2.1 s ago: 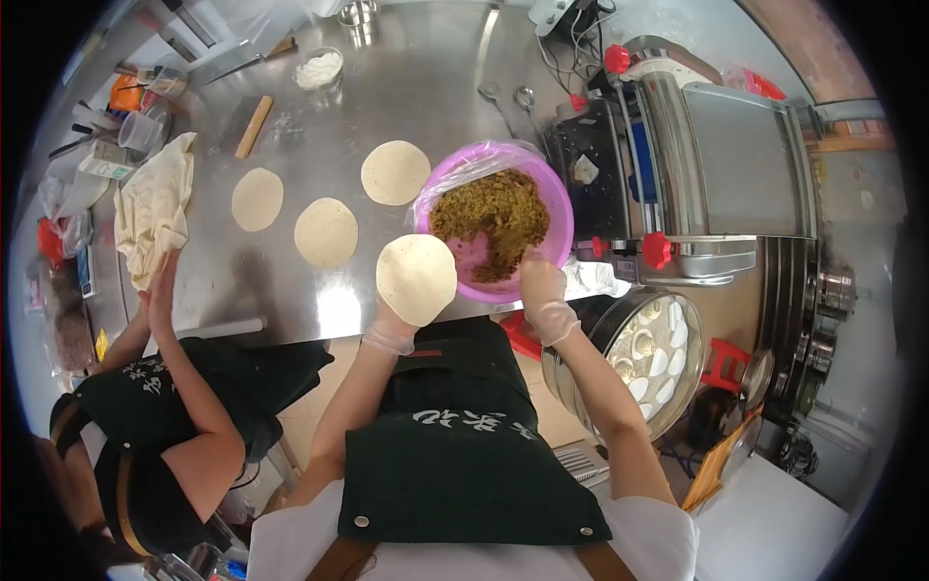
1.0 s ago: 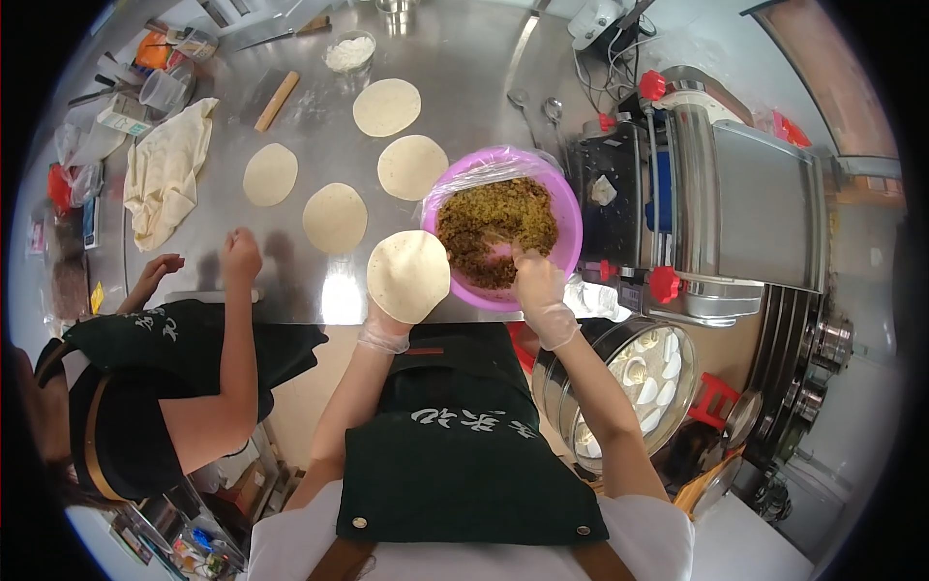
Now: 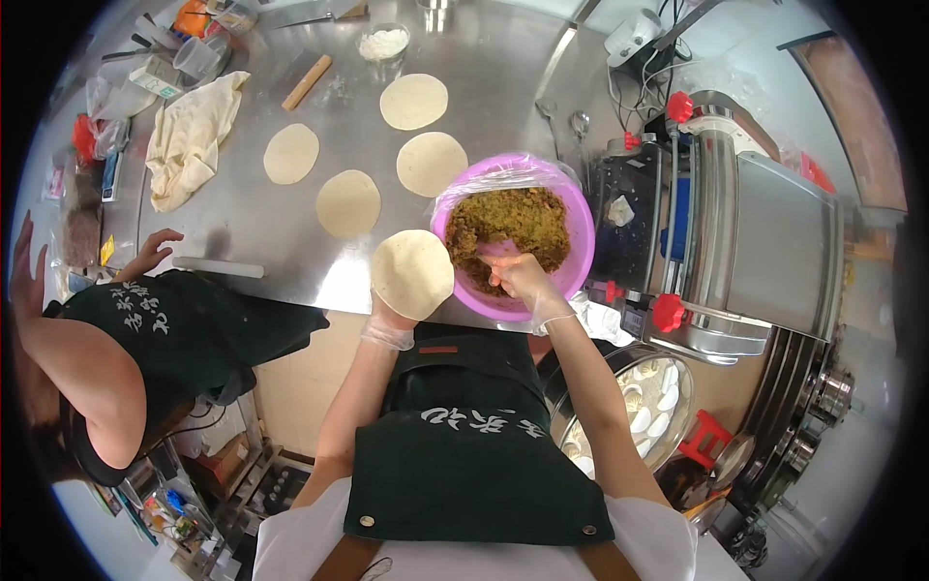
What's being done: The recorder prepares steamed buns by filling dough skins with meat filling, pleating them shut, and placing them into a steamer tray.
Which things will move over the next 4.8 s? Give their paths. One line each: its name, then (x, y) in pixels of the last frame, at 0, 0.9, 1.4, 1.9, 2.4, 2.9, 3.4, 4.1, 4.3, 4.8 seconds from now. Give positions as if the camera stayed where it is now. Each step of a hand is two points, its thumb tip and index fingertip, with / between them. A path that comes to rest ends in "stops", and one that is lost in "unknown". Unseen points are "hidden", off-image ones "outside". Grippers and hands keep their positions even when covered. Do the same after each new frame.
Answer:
round dough skin (bun): (412, 273) (484, 237) (480, 241) (415, 270) (423, 282) (415, 254) (512, 240) (479, 222) (471, 221) (488, 231)
metal filling spoon: (476, 259) (524, 250) (496, 265) (545, 270) (487, 268) (494, 263) (525, 260) (541, 281) (544, 261) (501, 268)
left hand: (381, 257)/(414, 239) (503, 224)/(518, 222) (481, 205)/(496, 217) (420, 259)/(420, 247) (458, 287)/(444, 257) (406, 220)/(428, 223) (502, 196)/(533, 212) (471, 187)/(505, 192) (457, 183)/(492, 187) (475, 192)/(510, 199)
right hand: (495, 270)/(482, 263) (521, 303)/(532, 268) (503, 310)/(507, 273) (557, 280)/(557, 280) (493, 285)/(487, 279) (509, 275)/(503, 264) (520, 304)/(528, 271) (546, 308)/(552, 272) (542, 300)/(550, 271) (510, 303)/(516, 275)

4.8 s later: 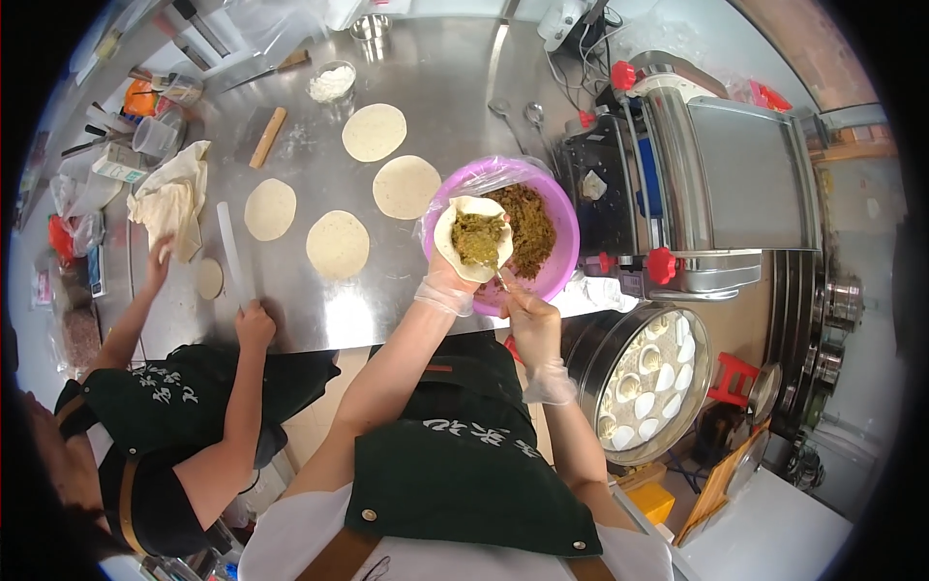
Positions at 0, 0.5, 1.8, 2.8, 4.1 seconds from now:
round dough skin (bun): (473, 238) (473, 240) (478, 240) (438, 235) (456, 242)
metal filling spoon: (495, 269) (508, 253) (509, 253) (536, 259) (515, 247)
left hand: (452, 205)/(486, 203) (453, 207)/(486, 204) (459, 209)/(490, 203) (417, 202)/(449, 200) (435, 208)/(463, 205)
right hand: (512, 300)/(511, 272) (524, 297)/(517, 263) (527, 302)/(521, 260) (546, 298)/(539, 271) (527, 293)/(523, 258)

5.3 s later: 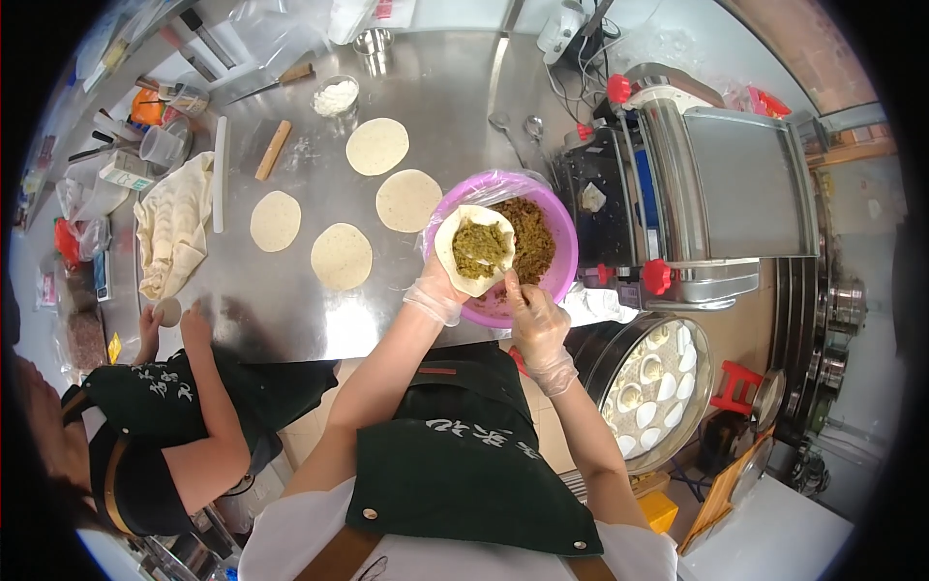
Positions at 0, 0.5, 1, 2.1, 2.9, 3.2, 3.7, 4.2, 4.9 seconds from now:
round dough skin (bun): (475, 248) (466, 245) (473, 240) (431, 250) (455, 263) (433, 253) (408, 257) (416, 256) (429, 257)
left hand: (461, 213)/(491, 216) (449, 213)/(477, 209) (453, 204)/(481, 202) (405, 218)/(439, 207) (414, 234)/(469, 204) (389, 229)/(444, 197) (360, 221)/(419, 192) (370, 223)/(425, 198) (370, 214)/(442, 210)
right hand: (528, 303)/(511, 270) (518, 306)/(520, 269) (526, 319)/(519, 282) (528, 279)/(519, 256) (505, 293)/(515, 284) (487, 281)/(494, 273) (467, 283)/(475, 265) (469, 284)/(471, 265) (483, 281)/(482, 256)

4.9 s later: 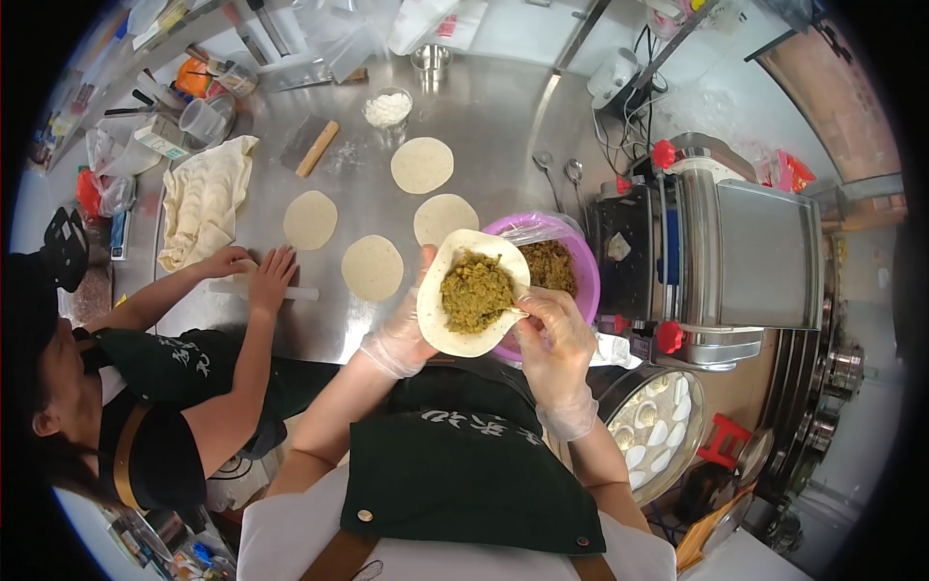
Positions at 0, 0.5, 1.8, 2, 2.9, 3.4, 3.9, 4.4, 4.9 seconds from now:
round dough skin (bun): (473, 292) (476, 296) (476, 302) (481, 302) (476, 316) (474, 302) (483, 297) (484, 300) (498, 290)
left hand: (425, 242)/(489, 247) (491, 305)/(492, 260) (500, 316)/(511, 279) (499, 313)/(507, 278) (499, 330)/(520, 289) (481, 284)/(496, 259) (498, 304)/(504, 265) (503, 293)/(517, 266) (500, 300)/(514, 267)

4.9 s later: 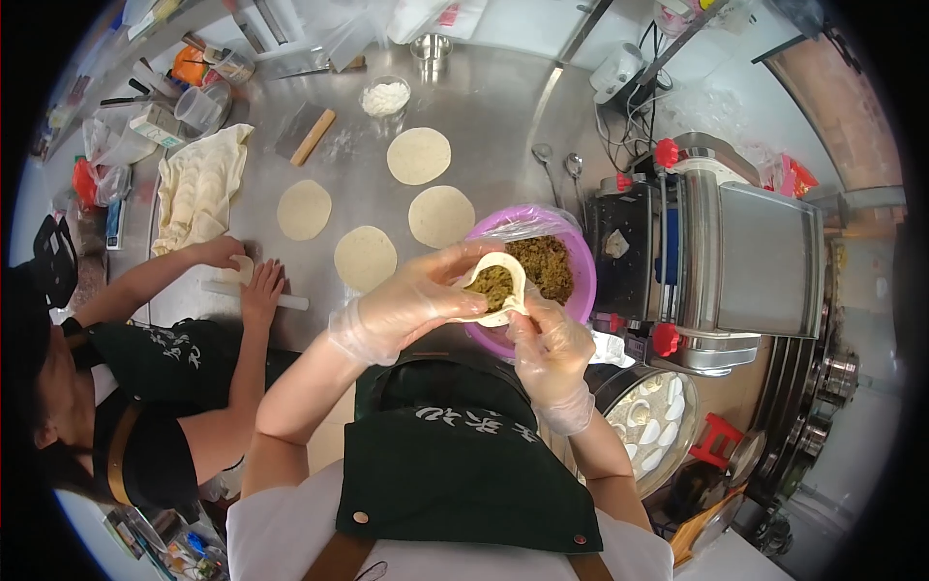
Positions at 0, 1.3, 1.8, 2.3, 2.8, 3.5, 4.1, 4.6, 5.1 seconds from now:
round dough skin (bun): (491, 289) (490, 297) (494, 282) (496, 288) (504, 287) (492, 289) (512, 336) (549, 360) (572, 336)
left hand: (492, 301)/(508, 266) (493, 299)/(515, 267) (497, 289)/(506, 248) (495, 298)/(511, 254) (504, 292)/(510, 250) (450, 263)/(500, 240) (550, 277)/(558, 307) (549, 277)/(596, 325) (543, 304)/(589, 295)
right hand: (507, 318)/(518, 298) (498, 318)/(512, 296) (495, 309)/(510, 290) (503, 310)/(514, 288) (502, 304)/(517, 284) (505, 316)/(517, 297) (541, 362)/(530, 353) (568, 370)/(567, 360) (564, 355)/(590, 329)

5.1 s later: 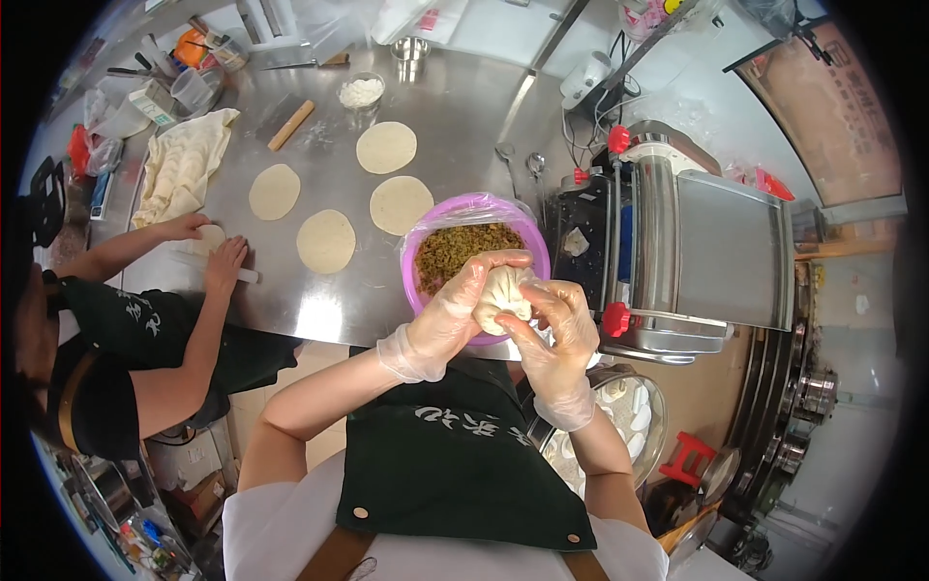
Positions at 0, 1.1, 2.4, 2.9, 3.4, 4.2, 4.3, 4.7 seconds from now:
round dough skin (bun): (504, 299) (371, 395) (371, 319) (369, 318) (374, 314) stops
left hand: (469, 258)/(525, 262) (356, 353)/(402, 380) (346, 331)/(361, 291) (344, 330)/(361, 293) (346, 323)/(365, 288) (349, 324)/(366, 293) (353, 325)/(368, 292) (343, 324)/(361, 291)
right hand: (498, 323)/(523, 292) (369, 409)/(367, 377) (398, 319)/(405, 292) stops

